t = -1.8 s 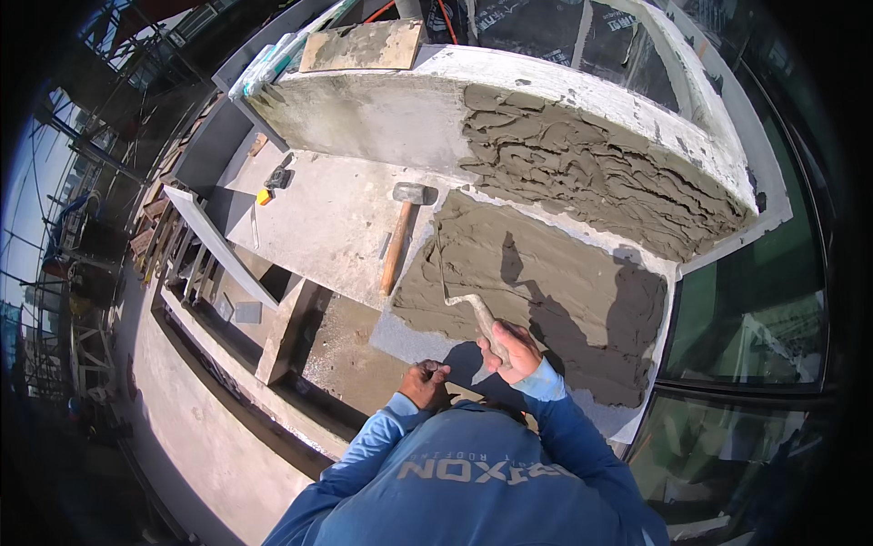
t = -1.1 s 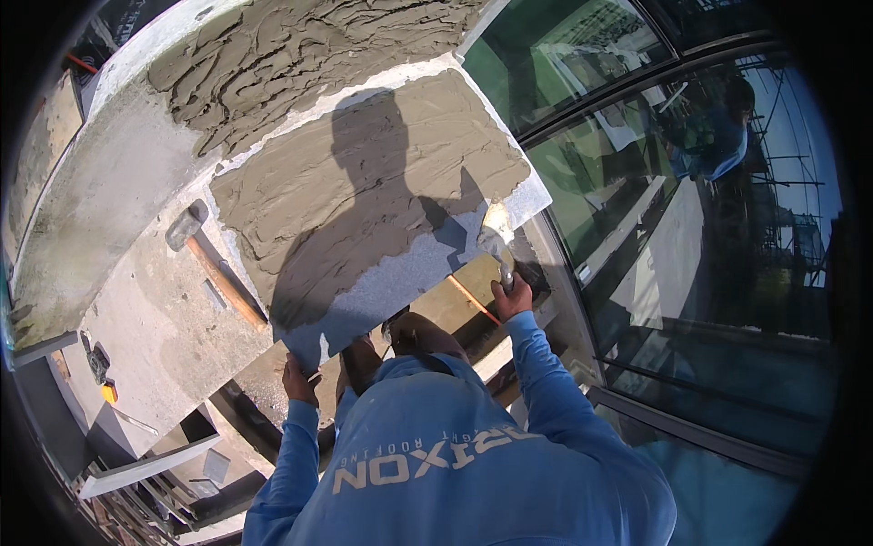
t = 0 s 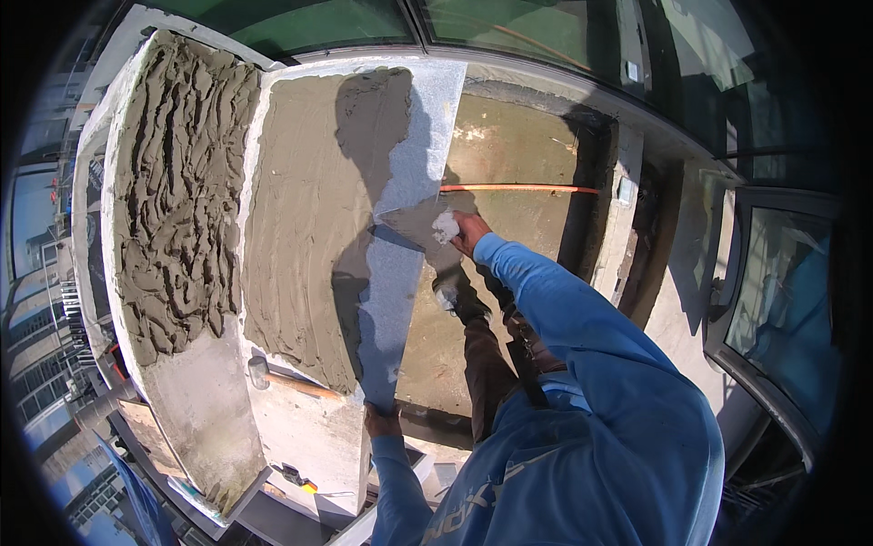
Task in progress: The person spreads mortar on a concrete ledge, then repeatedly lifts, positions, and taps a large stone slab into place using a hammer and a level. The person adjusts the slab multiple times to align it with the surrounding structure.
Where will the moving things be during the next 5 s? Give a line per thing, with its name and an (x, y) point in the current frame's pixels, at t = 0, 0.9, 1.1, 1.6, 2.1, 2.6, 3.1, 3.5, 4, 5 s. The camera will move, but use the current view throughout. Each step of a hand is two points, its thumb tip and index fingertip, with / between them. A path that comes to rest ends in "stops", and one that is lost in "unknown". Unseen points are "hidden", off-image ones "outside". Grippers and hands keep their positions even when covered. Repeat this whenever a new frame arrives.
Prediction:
large gray granite slab: (348, 225) (342, 255) (335, 262) (320, 269) (308, 297) (291, 306) (279, 254) (279, 254) (299, 282) (331, 230)
pointed mortar trowel: (434, 224) (429, 249) (446, 274) (477, 177) (428, 346) (41, 215) (334, 149) (299, 382) (298, 434) (291, 412)
left hand: (361, 402)/(371, 393) (365, 399)/(376, 393) (364, 398)/(376, 393) (380, 382)/(385, 380) (382, 381)/(389, 377) (378, 384)/(388, 381) (382, 424)/(386, 425) (366, 385)/(361, 370) (338, 435)/(352, 430) (397, 407)/(399, 391)
right hand: (445, 237)/(441, 222) (457, 289)/(470, 282) (465, 311)/(476, 304) (493, 196)/(509, 203) (463, 342)/(490, 338) (152, 416)/(155, 370) (354, 171)/(355, 156) (348, 389)/(346, 388) (380, 270)/(378, 252) (512, 78)/(497, 99)

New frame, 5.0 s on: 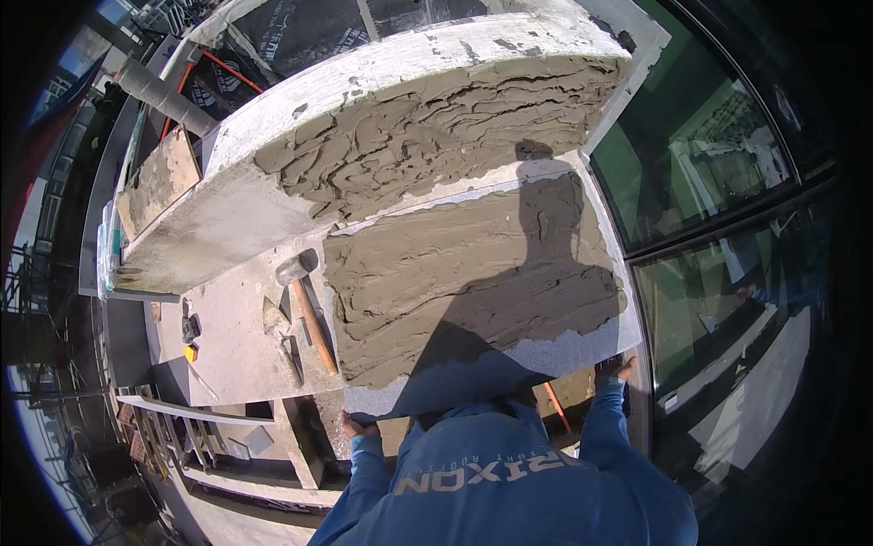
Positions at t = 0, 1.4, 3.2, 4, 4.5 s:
large gray granite slab: (477, 293) (541, 233) (599, 102) (563, 102) (546, 86)
left hand: (340, 409)/(352, 401) (208, 388)/(215, 354) (166, 251)/(182, 248) (169, 209)/(182, 204) (145, 217)/(156, 209)
right hand: (637, 357)/(615, 348) (721, 249)/(708, 225) (712, 95)/(688, 99) (691, 57)/(672, 59) (673, 45)/(686, 47)

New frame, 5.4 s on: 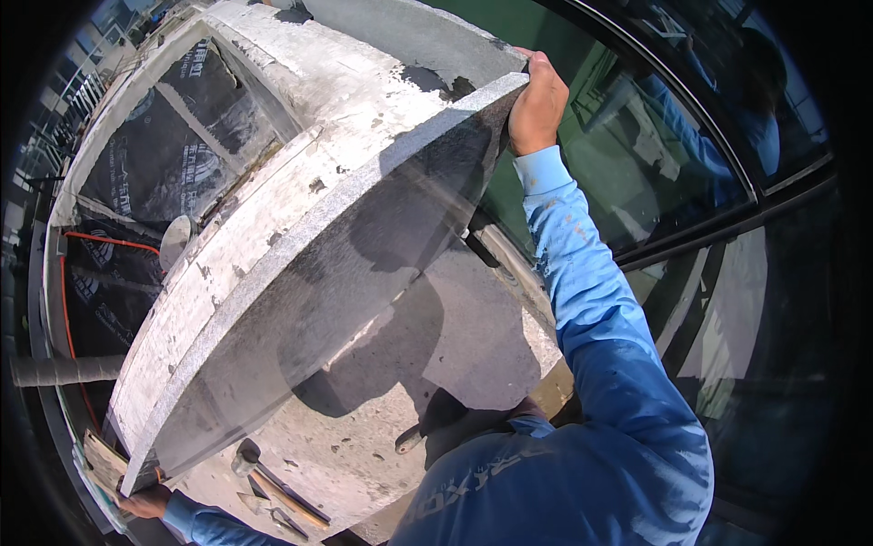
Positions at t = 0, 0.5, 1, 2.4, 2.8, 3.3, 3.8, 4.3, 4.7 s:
large gray granite slab: (334, 280) (325, 285) (300, 326) (301, 292) (321, 253) (324, 265) (279, 282) stops
left hand: (118, 484)/(113, 478) (114, 483)/(107, 469) (151, 500)/(140, 476) (178, 486)/(145, 488) (168, 347)/(161, 350) (163, 356)/(164, 348) (331, 490)/(325, 488) (298, 498)/(288, 499) (293, 505)/(294, 507)
right hand: (539, 59)/(510, 54) (539, 55)/(509, 47) (479, 195)/(500, 167) (431, 286)/(434, 271) (453, 290)/(449, 284) (391, 331)/(389, 328) (419, 354)/(420, 342) (369, 444)/(360, 427) (385, 422)/(383, 398)

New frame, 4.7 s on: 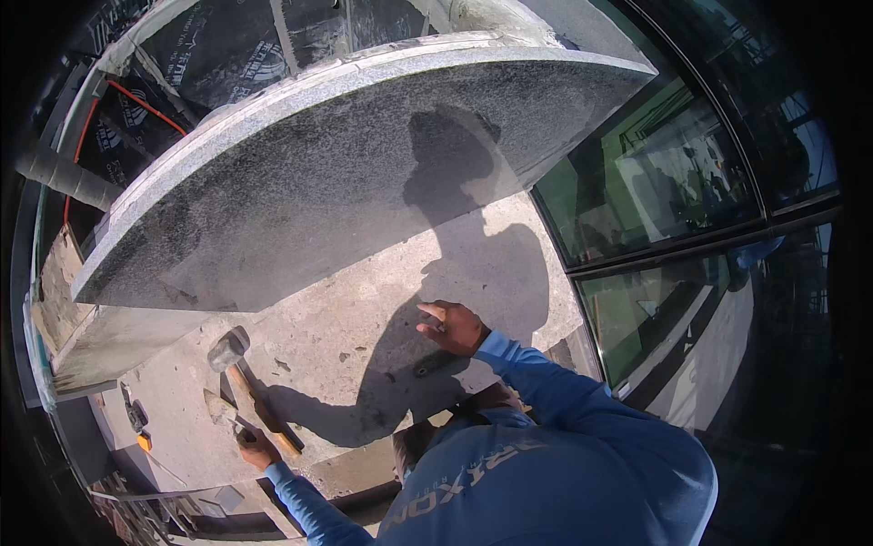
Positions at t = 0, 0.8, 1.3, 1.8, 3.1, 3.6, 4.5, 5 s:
large gray granite slab: (355, 177) (355, 177) (437, 168) (461, 168) (513, 147) (471, 129) (301, 120) (316, 125)
small flat gray shim: (240, 429) (568, 232) (518, 212) (539, 204) (530, 199) stops
left hand: (260, 420)/(259, 423) (552, 239)/(554, 228) (636, 86)/(638, 65) (635, 101)/(624, 72) (631, 86)/(616, 64) (624, 61)/(612, 37) (177, 328)/(158, 330) (180, 340)/(161, 337)
right hand: (424, 331)/(424, 310) (516, 234)/(512, 240) (493, 222)/(494, 227) (509, 224)/(519, 213) (504, 211)/(513, 215) (508, 209)/(515, 212) stops

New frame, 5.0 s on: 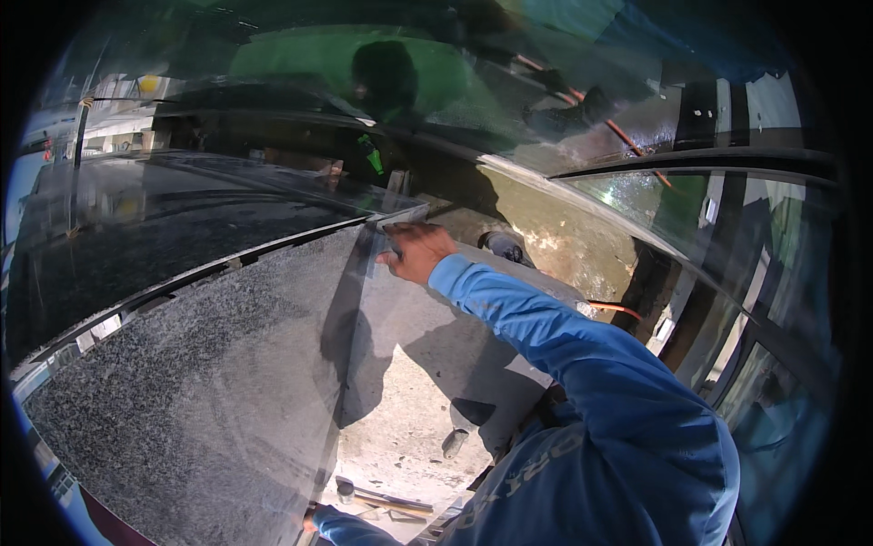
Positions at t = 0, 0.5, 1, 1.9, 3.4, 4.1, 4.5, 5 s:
large gray granite slab: (218, 396) (216, 385) (252, 390) (238, 410) (255, 388) (267, 387) stops
small flat gray shim: (379, 243) (377, 256) (381, 255) (371, 250) (349, 252) hidden hidden hidden
left hand: (324, 514)/(315, 520) (309, 509)/(315, 507) (67, 341)/(35, 354) (52, 395)/(52, 397) (308, 514)/(310, 509) (314, 536)/(316, 525) (392, 513)/(387, 513) (433, 524)/(432, 523)
right hand: (380, 260)/(390, 229) (383, 258)/(394, 227) (383, 255)/(397, 225) (373, 261)/(386, 234) (379, 257)/(391, 226) (403, 248)/(413, 212) (508, 335)/(498, 310) (458, 440)/(438, 434)

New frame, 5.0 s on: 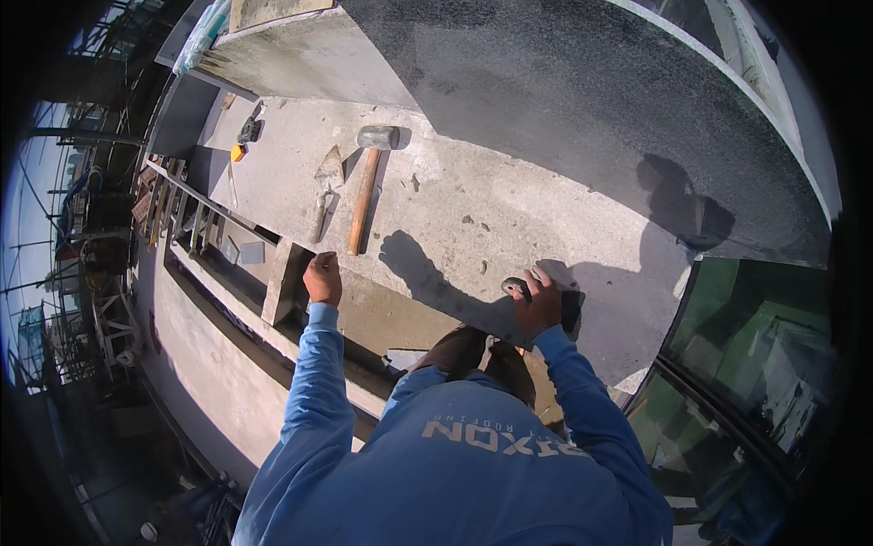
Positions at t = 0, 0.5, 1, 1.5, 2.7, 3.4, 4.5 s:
large gray granite slab: (614, 116) (614, 116) (614, 116) (548, 95) (502, 48) (627, 105) (656, 116)
wooden-handled mallet: (367, 184) (375, 176) (357, 156) (362, 172) stops
small flat gray shim: hidden hidden (435, 215) (456, 162) (458, 152) hidden (586, 265)
left hand: (333, 257)/(332, 255) (364, 232)/(354, 222) (348, 190)/(349, 177) outside outside outside (718, 40)/(725, 6)
right hand: (515, 293)/(526, 273) (428, 234)/(430, 216) (436, 234)/(445, 231) (446, 189)/(459, 176) (448, 173)/(459, 159) (583, 165)/(620, 166) (724, 99)/(760, 97)

